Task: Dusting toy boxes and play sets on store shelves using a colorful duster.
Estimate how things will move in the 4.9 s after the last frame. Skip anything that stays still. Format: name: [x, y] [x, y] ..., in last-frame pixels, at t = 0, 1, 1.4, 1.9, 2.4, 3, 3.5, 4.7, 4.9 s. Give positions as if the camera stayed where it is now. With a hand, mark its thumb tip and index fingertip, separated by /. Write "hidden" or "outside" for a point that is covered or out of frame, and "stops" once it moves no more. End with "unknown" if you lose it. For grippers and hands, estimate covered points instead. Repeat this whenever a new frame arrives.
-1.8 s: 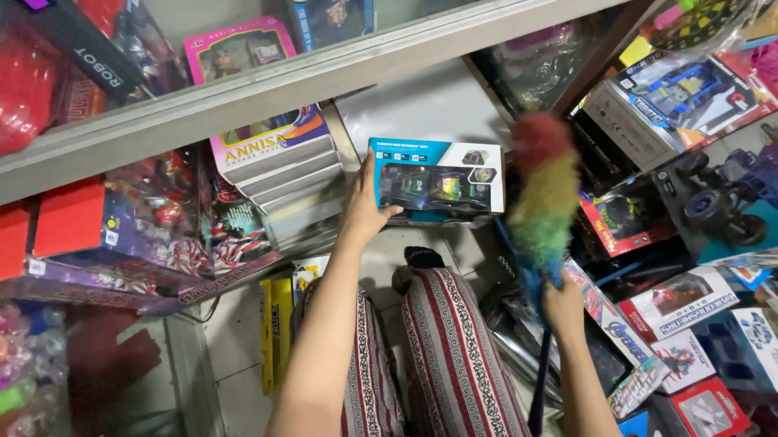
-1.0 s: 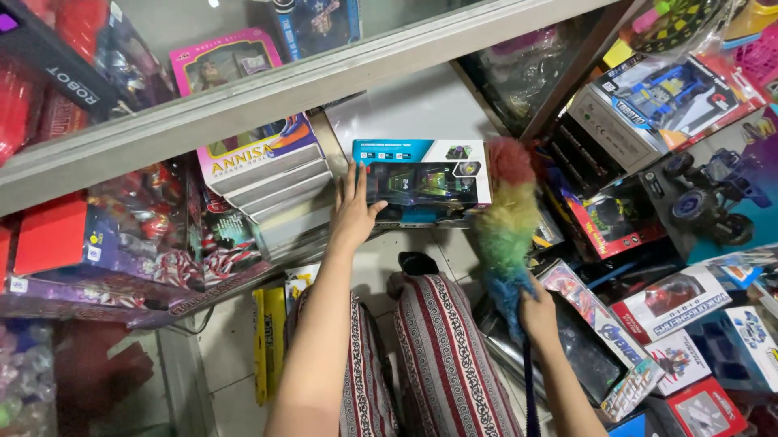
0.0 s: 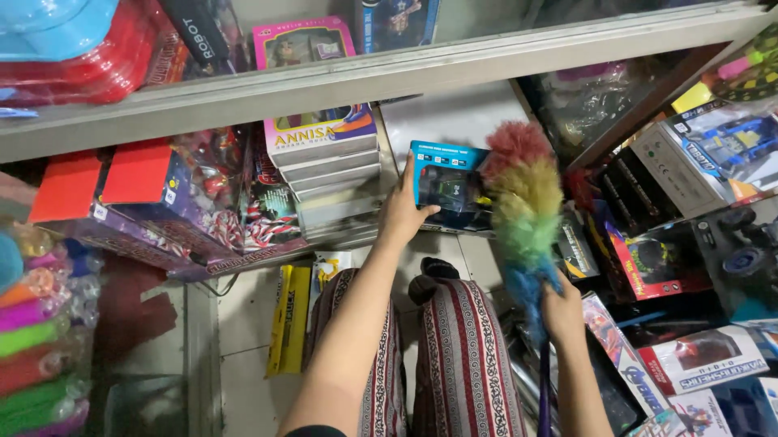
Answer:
rainbow feather duster: [528, 231] [551, 242] [594, 308] [534, 248] [480, 224] [493, 193] [510, 189] [496, 202] [503, 214]
teal and white toy car box: [459, 187] [471, 187] [476, 185] [468, 152] [448, 158] [450, 158] [450, 161] [445, 155] [454, 152]
left hand: [438, 209]/[408, 151] [441, 217]/[424, 164] [440, 197]/[414, 158] [431, 224]/[422, 165] [442, 211]/[431, 180] [432, 208]/[429, 173] [430, 213]/[430, 175] [433, 206]/[432, 169] [431, 206]/[431, 169]
right hand: [544, 281]/[545, 264] [553, 294]/[557, 285] [629, 372]/[627, 362] [550, 283]/[546, 276] [491, 273]/[498, 258] [501, 244]/[506, 231] [519, 226]/[517, 220] [491, 267]/[502, 252] [496, 265]/[499, 256]

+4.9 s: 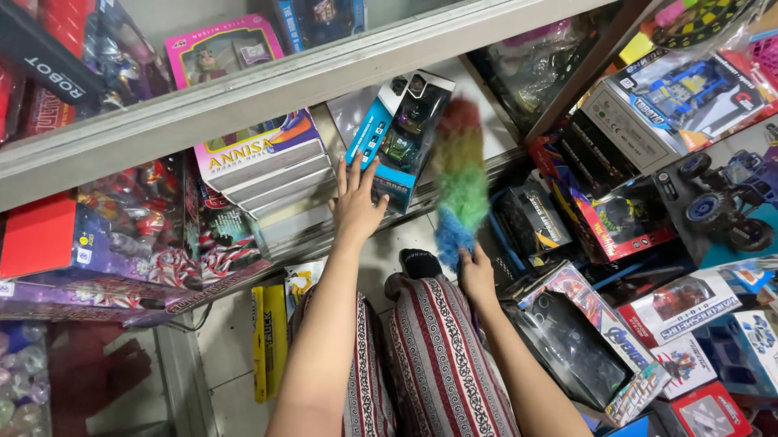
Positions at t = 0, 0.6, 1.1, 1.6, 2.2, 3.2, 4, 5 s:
rainbow feather duster: [462, 194] [456, 200] [467, 173] [457, 140] [456, 130] [452, 162] [467, 148] [413, 206]
teal and white toy car box: [399, 138] [400, 139] [397, 136] [390, 135] [394, 135] [388, 142] [418, 135] [422, 138]
left hand: [385, 200]/[378, 161] [386, 199]/[379, 161] [386, 200]/[377, 161] [386, 199]/[379, 158] [385, 198]/[377, 157] [376, 176]/[346, 148] [421, 206]/[409, 150] [358, 169]/[352, 167]
right hand: [462, 248]/[466, 237] [466, 252]/[468, 243] [474, 235]/[474, 222] [449, 204]/[464, 188] [450, 195]/[451, 182] [490, 231]/[496, 219] [483, 210]/[488, 203] [454, 260]/[457, 246]

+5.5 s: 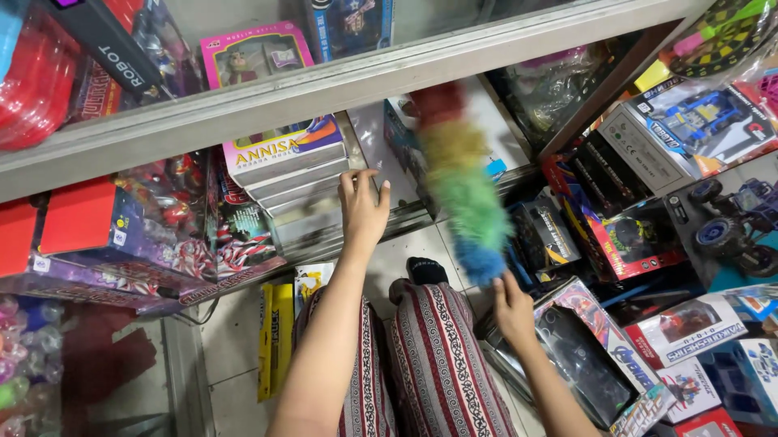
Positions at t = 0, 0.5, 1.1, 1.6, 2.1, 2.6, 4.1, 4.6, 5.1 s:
rainbow feather duster: [468, 200] [526, 260] [536, 313] [557, 264] [565, 277] [564, 273] [602, 280] stops
teal and white toy car box: [428, 148] [428, 148] [428, 148] [428, 148] [428, 148] [428, 148] [436, 163] [413, 160] [408, 159]
left hand: [386, 186]/[374, 173] [400, 200]/[391, 186] [421, 246]/[420, 230] [415, 253]/[414, 237] [422, 250]/[422, 231] [421, 250]/[420, 230] [444, 225]/[418, 188] [425, 204]/[378, 174] [442, 213]/[391, 160]
right hand: [496, 279]/[500, 266] [539, 341]/[542, 333] [593, 383]/[594, 368] [621, 295]/[623, 291] [620, 300]/[626, 303] [623, 314]/[624, 320] [543, 273]/[564, 254] [459, 213]/[454, 221] [446, 173]/[440, 182]

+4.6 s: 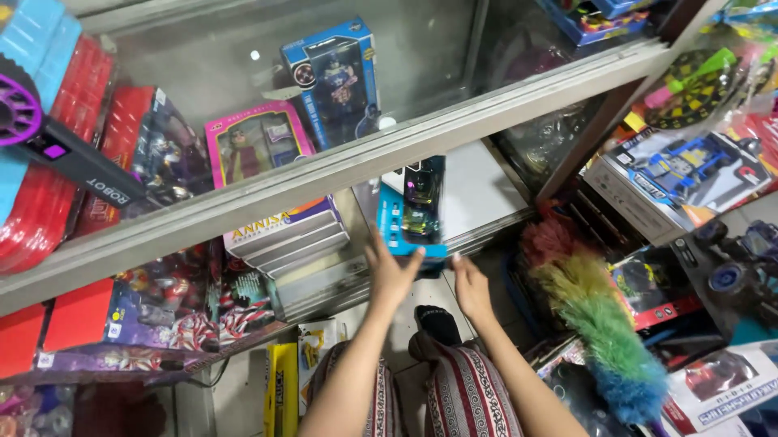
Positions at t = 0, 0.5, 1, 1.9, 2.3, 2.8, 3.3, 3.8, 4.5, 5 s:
teal and white toy car box: [412, 209] [406, 208] [461, 285] [463, 100] [425, 36] outside outside outside outside outside
left hand: [426, 253]/[379, 225] [443, 261]/[388, 214] [435, 290]/[377, 238] [311, 88]/outside [300, 0]/outside [357, 73]/outside [315, 18]/outside outside [386, 8]/outside [390, 46]/outside
right hand: [462, 257]/[459, 264] [447, 218]/[443, 225] [550, 248]/[503, 255] [570, 114]/[568, 110] [490, 104]/[562, 53] [442, 36]/[505, 18] [393, 21]/outside outside outside [392, 21]/outside

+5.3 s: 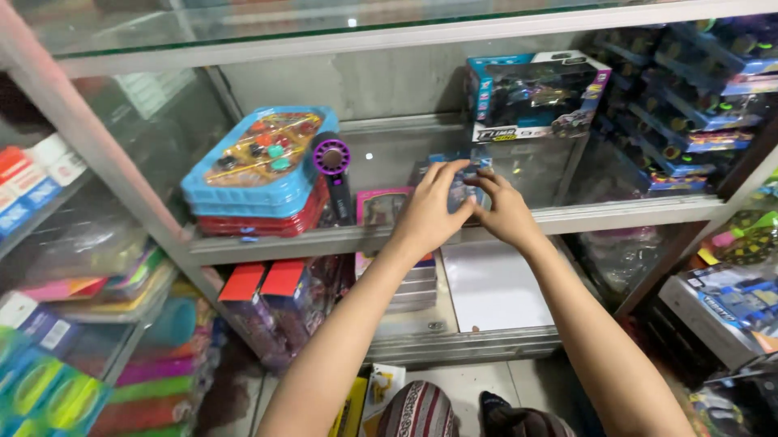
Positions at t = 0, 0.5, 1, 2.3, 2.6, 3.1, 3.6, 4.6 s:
black and purple handheld fan: [336, 177] [336, 177] [429, 157] [632, 146] [622, 146] stops
blue spinning-top play set: [261, 148] [261, 148] [261, 148] [261, 148] [261, 148] [269, 156] [268, 150] [336, 157]
left hand: [474, 200]/[465, 157] [254, 206]/[242, 193] [296, 208]/[284, 194] [317, 196]/[294, 177] [313, 194]/[294, 169] [310, 186]/[283, 152] [305, 207]/[275, 172] [262, 246]/[200, 232]
right hand: [469, 202]/[467, 181] [332, 209]/[357, 172] [419, 177]/[438, 155] [598, 170]/[634, 152] [599, 172]/[642, 159] [418, 211]/[415, 203] [303, 159]/[312, 179] [398, 208]/[416, 163]

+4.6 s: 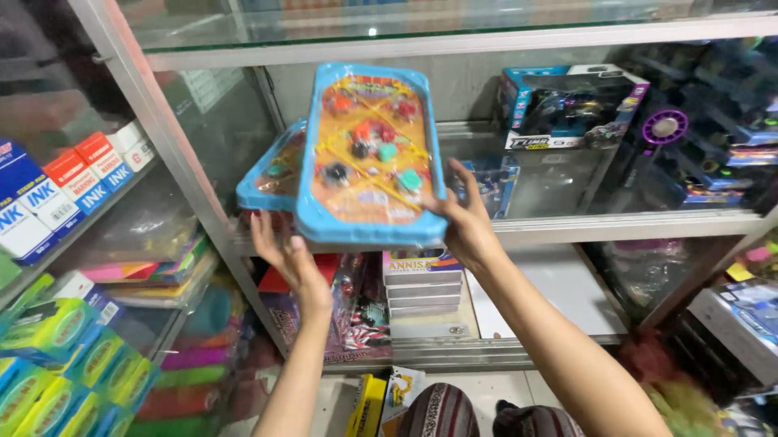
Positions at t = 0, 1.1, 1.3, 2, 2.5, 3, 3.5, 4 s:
rainbow feather duster: [675, 401] outside [740, 431] [597, 397] [599, 416] [627, 378] [617, 385] [601, 415]
blue spinning-top play set: [371, 152] [541, 401] [540, 400] [529, 387] [533, 389] [545, 374] [544, 372] [524, 356]
left hand: [302, 233]/[245, 217] [505, 432]/[483, 366] [495, 422]/[482, 364] [489, 421]/[467, 362] [499, 423]/[473, 354] [498, 412]/[480, 345] [496, 406]/[478, 346] [477, 377]/[471, 326]
right hand: [431, 203]/[450, 160] outside outside outside/[649, 422] outside/[681, 436] outside outside/[695, 415] outside

